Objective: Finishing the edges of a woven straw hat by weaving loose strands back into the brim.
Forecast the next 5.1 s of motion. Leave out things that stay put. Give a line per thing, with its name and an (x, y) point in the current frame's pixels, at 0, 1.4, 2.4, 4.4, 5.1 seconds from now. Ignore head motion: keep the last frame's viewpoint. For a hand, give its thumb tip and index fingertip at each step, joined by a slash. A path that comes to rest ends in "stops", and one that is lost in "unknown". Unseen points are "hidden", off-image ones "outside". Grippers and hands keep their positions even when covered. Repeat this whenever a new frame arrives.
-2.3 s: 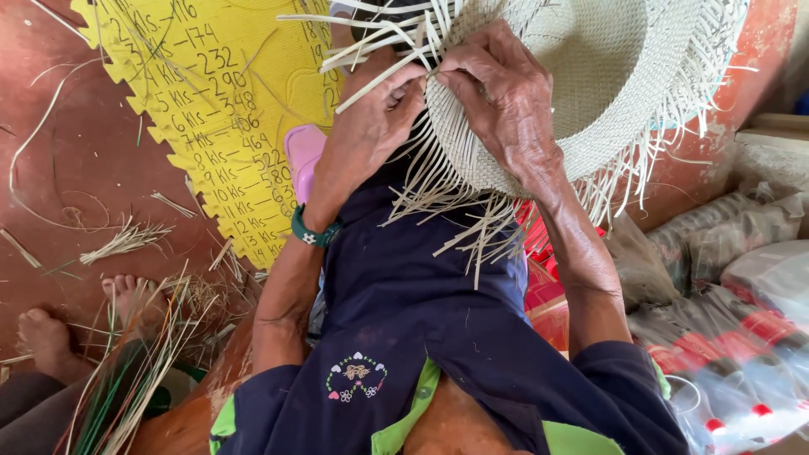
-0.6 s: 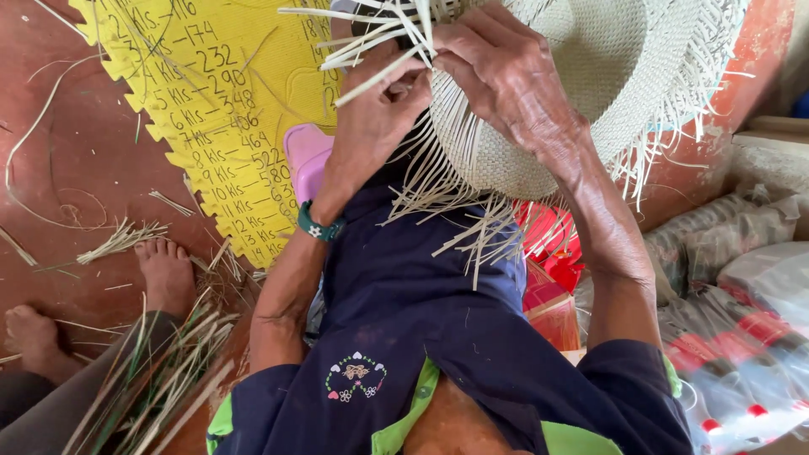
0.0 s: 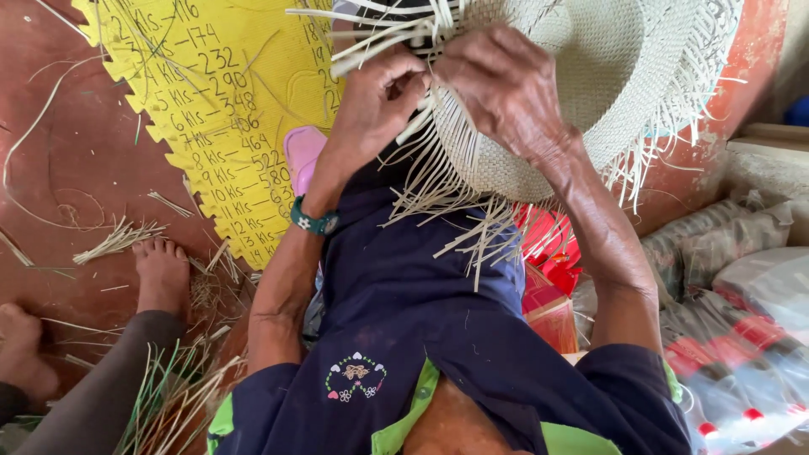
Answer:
woven straw hat: (575, 63) (587, 62) (585, 68) (584, 63) (592, 42)
left hand: (427, 83)/(432, 89) (441, 78)/(440, 79) (441, 71)/(438, 81) (450, 60)/(433, 86) (453, 31)/(425, 85)
right hand: (454, 58)/(441, 72) (434, 59)/(445, 46) (454, 30)/(443, 38) (455, 146)/(455, 113) (445, 126)/(454, 140)

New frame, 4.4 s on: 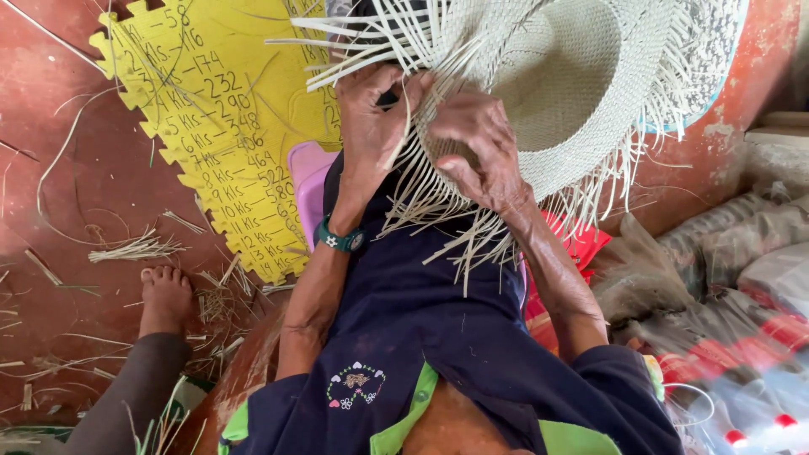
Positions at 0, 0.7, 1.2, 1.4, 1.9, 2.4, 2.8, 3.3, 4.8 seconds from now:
woven straw hat: (556, 73) (565, 52) (581, 35) (577, 36) (568, 40) (575, 46) (574, 50) (549, 63) (532, 55)
left hand: (427, 76)/(413, 102) (428, 49)/(405, 101) (393, 45)/(365, 66) (401, 65)/(353, 57) (408, 83)/(401, 72) (433, 80)/(433, 87) (433, 92)/(421, 88) (439, 89)/(431, 83) (417, 72)/(405, 95)
right hand: (434, 160)/(433, 128) (423, 141)/(436, 153) (439, 119)/(448, 135) (435, 121)/(445, 136) (428, 121)/(439, 138) (438, 122)/(448, 138) (451, 115)/(459, 131) (421, 133)/(429, 147) (418, 120)/(439, 102)

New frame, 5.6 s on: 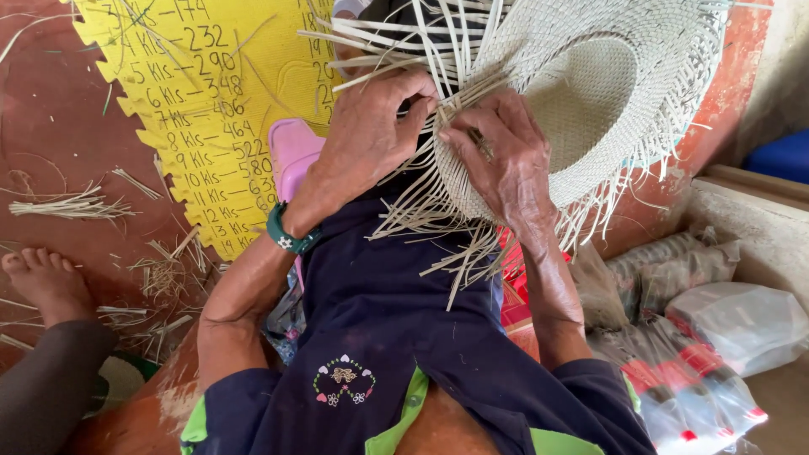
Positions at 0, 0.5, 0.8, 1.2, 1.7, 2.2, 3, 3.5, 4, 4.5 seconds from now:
left hand: (428, 103)/(427, 110) (426, 108)/(427, 120) (425, 114)/(427, 124) (427, 113)/(432, 126) (436, 114)/(430, 125) (440, 107)/(431, 122) (438, 108)/(434, 114) (434, 106)/(437, 116) (445, 107)/(435, 121) (449, 100)/(446, 102)
right hand: (441, 127)/(457, 129) (457, 106)/(454, 115) (445, 110)/(449, 120) (459, 97)/(459, 109) (458, 95)/(456, 108) (501, 91)/(511, 81) (443, 91)/(463, 83) (446, 116)/(446, 109) (452, 78)/(439, 71) (449, 93)/(451, 79)

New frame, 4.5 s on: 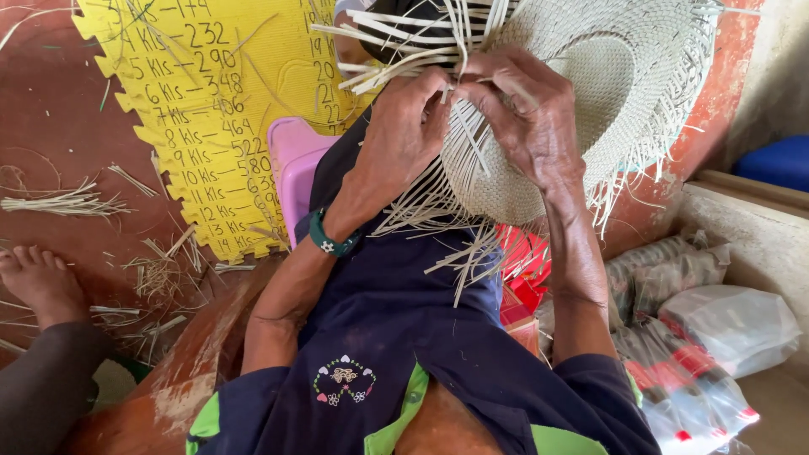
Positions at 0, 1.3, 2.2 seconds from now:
left hand: (456, 96)/(452, 98) (459, 94)/(442, 122) (456, 105)/(461, 89)
right hand: (457, 88)/(459, 74) (463, 68)/(466, 55) (479, 96)/(486, 87)

